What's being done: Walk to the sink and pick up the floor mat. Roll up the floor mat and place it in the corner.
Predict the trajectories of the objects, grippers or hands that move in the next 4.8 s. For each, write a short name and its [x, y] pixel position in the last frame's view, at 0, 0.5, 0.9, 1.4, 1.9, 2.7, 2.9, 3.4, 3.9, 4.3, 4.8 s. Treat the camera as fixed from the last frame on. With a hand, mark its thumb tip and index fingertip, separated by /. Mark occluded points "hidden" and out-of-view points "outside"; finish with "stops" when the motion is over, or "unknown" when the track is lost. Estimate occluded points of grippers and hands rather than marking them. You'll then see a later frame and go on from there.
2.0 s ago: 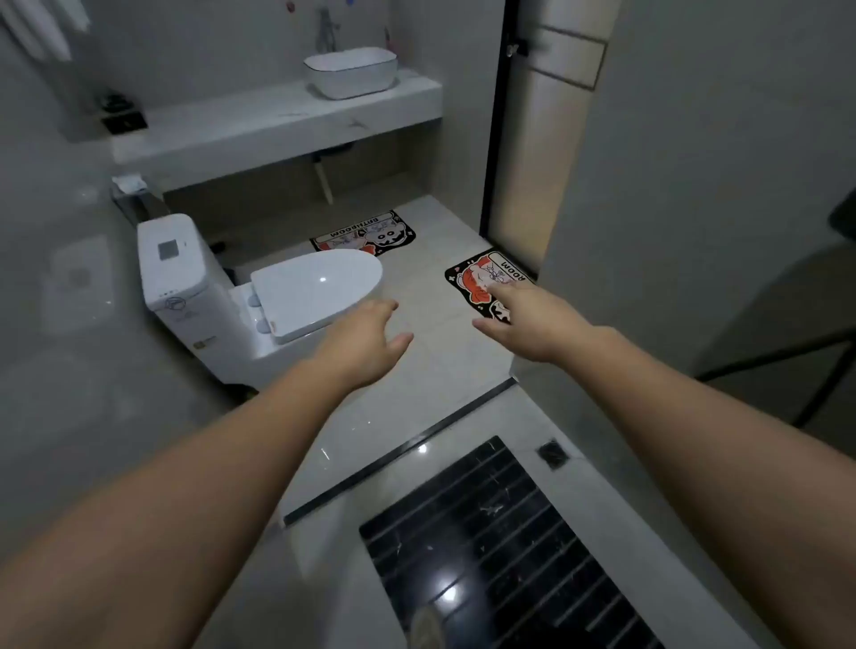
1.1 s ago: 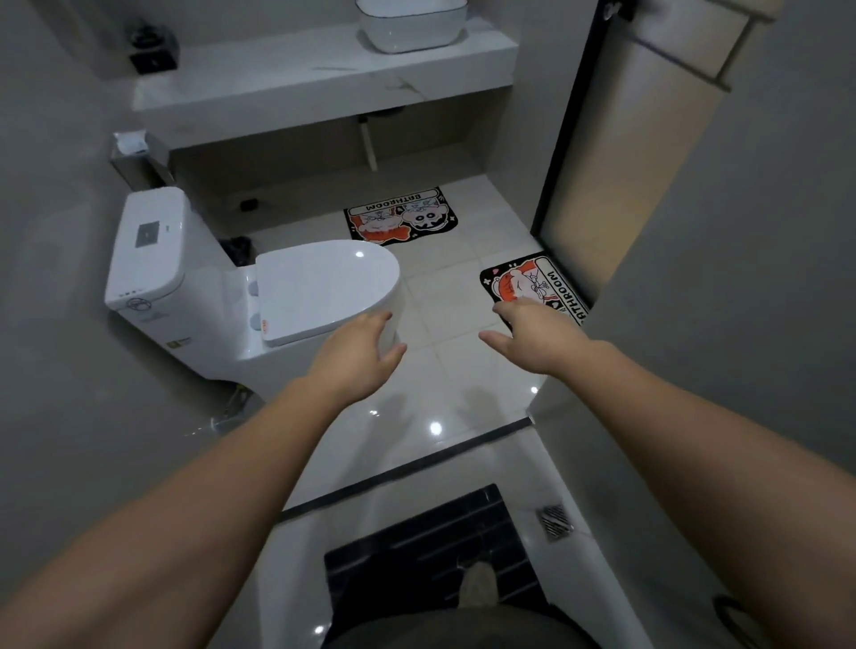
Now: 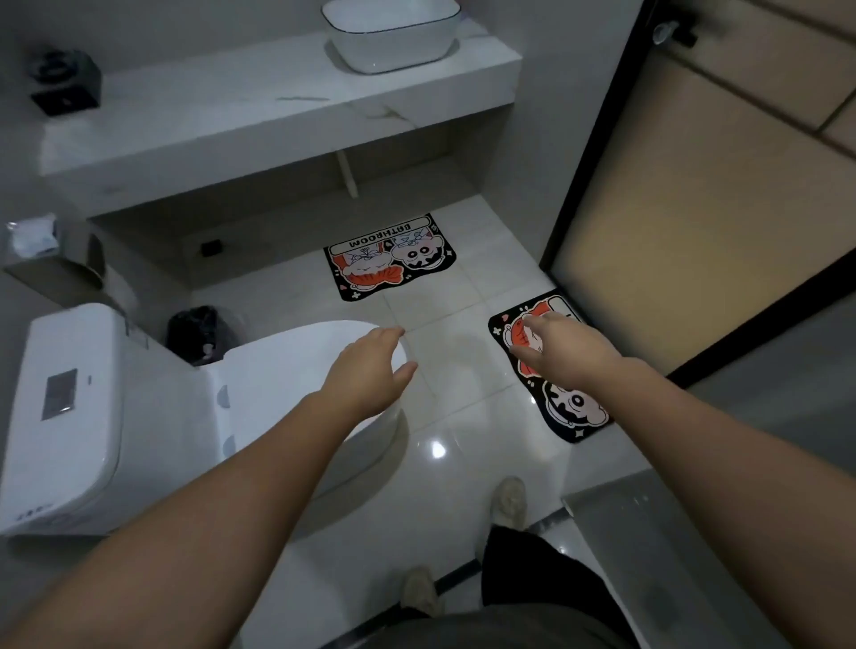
cartoon bathroom floor mat: [389, 257] [389, 257] [389, 257] [389, 257] [389, 257] [389, 257] [389, 257] [389, 257] [389, 257] [394, 258] [406, 228]
left hand: [415, 357]/[400, 320] [440, 242]/[421, 221] [436, 211]/[419, 195] [401, 161]/[389, 149] [383, 137]/[373, 129] [369, 148]/[363, 145] [358, 157]/[355, 155] [385, 206]/[384, 200] [402, 237]/[404, 228] [401, 232]/[405, 223] [402, 199]/[404, 190]
right hand: [511, 343]/[527, 326] [515, 225]/[520, 209] [505, 190]/[508, 179] [464, 144]/[471, 140] [443, 121]/[450, 120] [421, 143]/[426, 147] [413, 156]/[418, 159] [419, 204]/[423, 204] [438, 241]/[445, 236] [434, 238]/[435, 237] [418, 194]/[404, 187]

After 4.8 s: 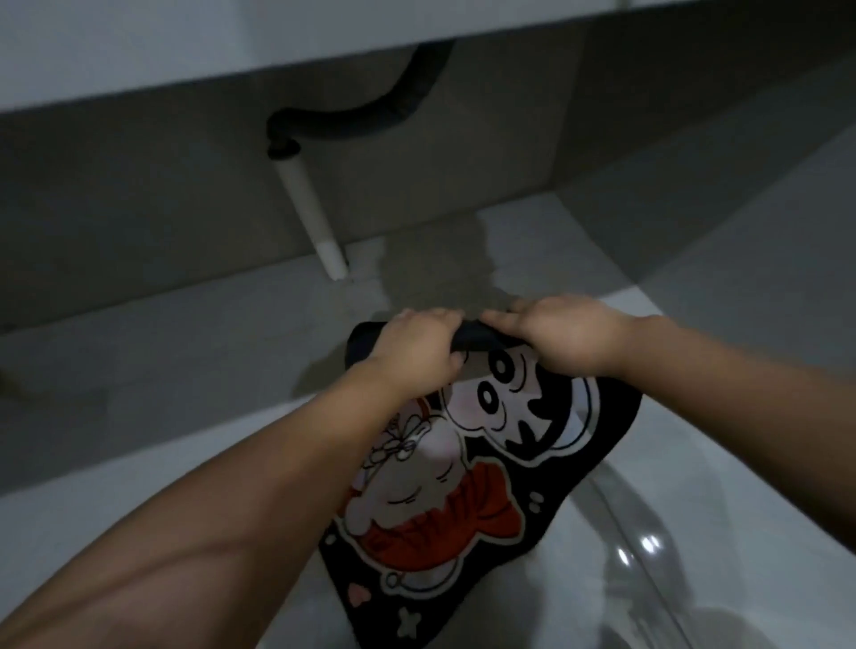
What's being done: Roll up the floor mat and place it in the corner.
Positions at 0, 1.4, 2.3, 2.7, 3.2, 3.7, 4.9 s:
cartoon bathroom floor mat: [461, 435] [454, 412] [453, 401] [466, 405] [462, 395] [462, 383] [461, 367]
left hand: [458, 347]/[465, 310] [396, 335]/[416, 315] [413, 318]/[421, 300] [450, 326]/[442, 306] [432, 333]/[422, 307] [390, 323]/[413, 304] [421, 362]/[425, 321]
right hand: [523, 337]/[471, 305] [535, 308]/[465, 286] [505, 317]/[469, 291] [484, 338]/[445, 286] [504, 312]/[486, 303] [512, 305]/[460, 274] [489, 318]/[469, 302]

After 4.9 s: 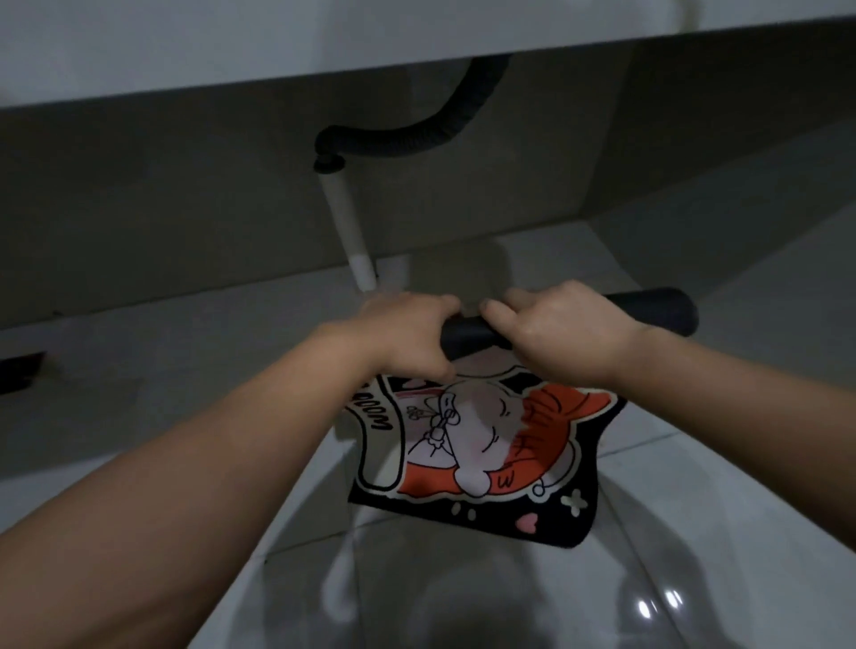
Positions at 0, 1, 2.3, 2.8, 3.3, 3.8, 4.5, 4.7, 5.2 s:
cartoon bathroom floor mat: [488, 381] [478, 368] [467, 349] [465, 341] [467, 351] [465, 347] stops
left hand: [450, 372]/[456, 331] [447, 334]/[453, 318] [439, 334]/[441, 321] [443, 371]/[456, 318] [446, 359]/[454, 320] [443, 350]/[443, 322] [439, 360]/[438, 328] [455, 375]/[445, 326] [436, 359]/[438, 319]
right hand: [522, 333]/[503, 314] [491, 358]/[486, 323] [483, 356]/[480, 317] [498, 325]/[490, 305] [491, 360]/[484, 336] [481, 376]/[468, 335] [476, 377]/[474, 340] [493, 360]/[482, 318] [482, 371]/[476, 333]

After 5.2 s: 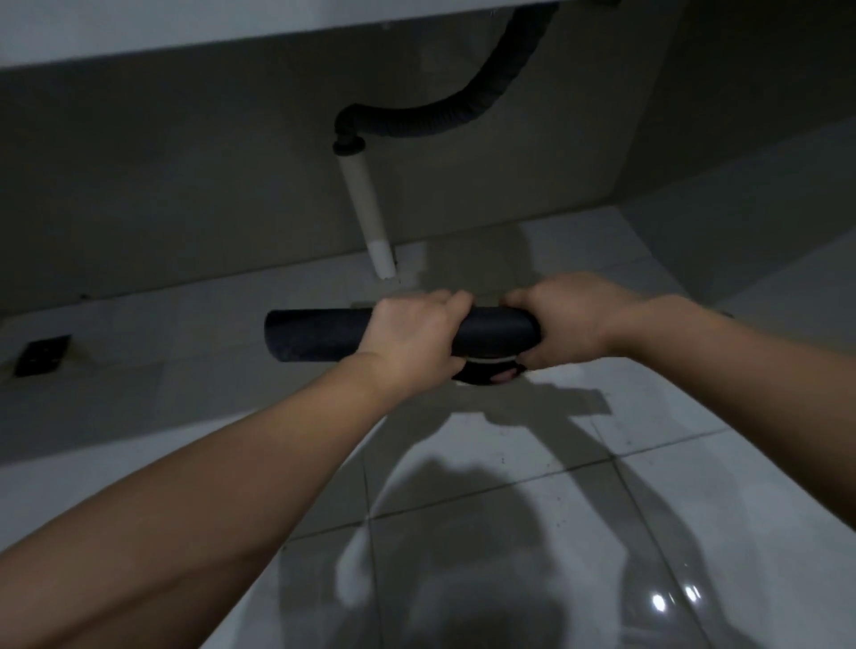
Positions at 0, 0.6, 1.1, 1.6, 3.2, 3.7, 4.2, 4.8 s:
cartoon bathroom floor mat: [488, 333] [481, 337] [477, 342] [490, 337] [598, 287] [626, 303] [634, 299] [644, 302]
left hand: [460, 351]/[462, 309] [450, 352]/[450, 320] [451, 361]/[459, 321] [472, 367]/[473, 324] [750, 295]/[725, 296] [722, 310]/[703, 318] [718, 343]/[710, 317] [752, 373]/[770, 354]
right hand: [509, 365]/[502, 325] [510, 369]/[499, 330] [519, 369]/[490, 323] [533, 335]/[506, 302] [789, 372]/[795, 308] [750, 364]/[741, 349] [749, 365]/[746, 344] [818, 404]/[803, 382]

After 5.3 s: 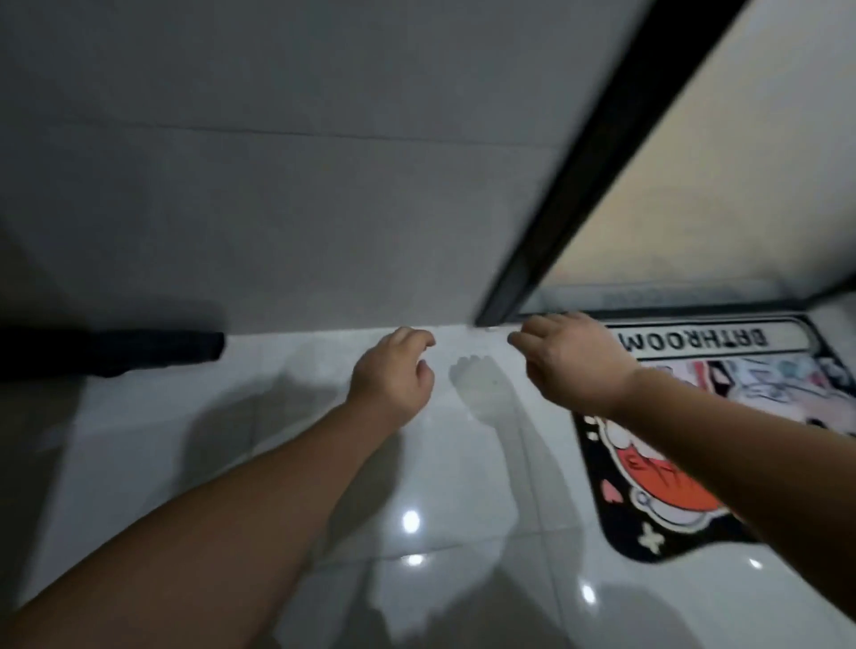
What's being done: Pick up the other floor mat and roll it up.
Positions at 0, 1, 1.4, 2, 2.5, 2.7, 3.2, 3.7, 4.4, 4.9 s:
cartoon bathroom floor mat: [722, 415] [722, 415] [722, 415] [721, 427] [803, 426] outside outside outside outside outside
left hand: [419, 361]/[429, 340] outside [844, 387]/outside [843, 381]/outside outside outside outside outside outside outside
right hand: [538, 365]/[528, 352] outside outside outside outside outside outside outside outside outside

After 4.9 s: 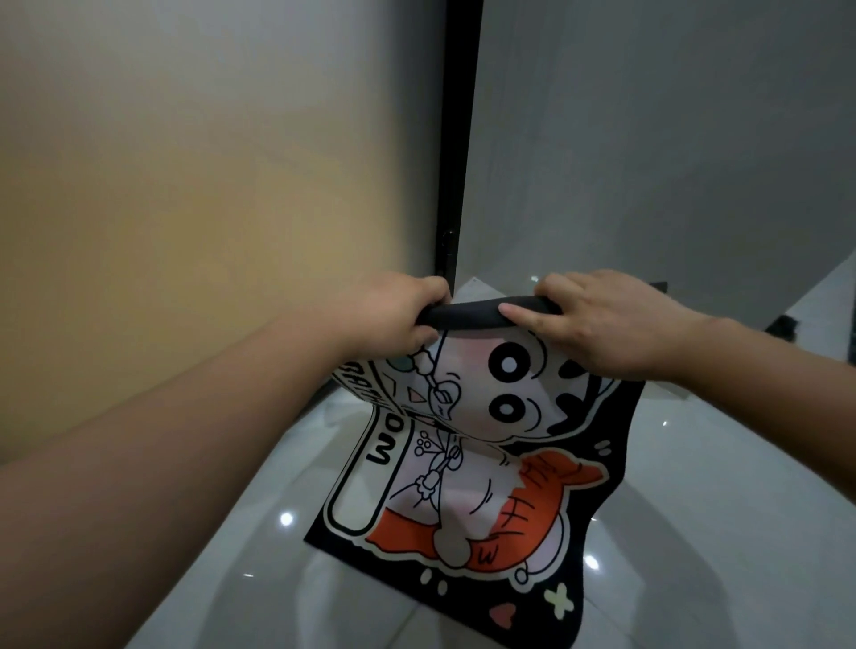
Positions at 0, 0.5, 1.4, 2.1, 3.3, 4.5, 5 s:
cartoon bathroom floor mat: [481, 428] [479, 428] [479, 426] [474, 412] [453, 402] [450, 395] [453, 383]
left hand: [435, 328]/[438, 309] [451, 330]/[458, 316] [460, 347]/[467, 330] [443, 342]/[463, 328] [451, 356]/[455, 337] [438, 370]/[442, 357] [438, 412]/[441, 381]
right hand: [561, 334]/[503, 297] [552, 317]/[530, 307] [555, 339]/[528, 328] [532, 335]/[518, 319] [505, 368]/[507, 353] [482, 394]/[479, 367] [480, 371]/[478, 354]

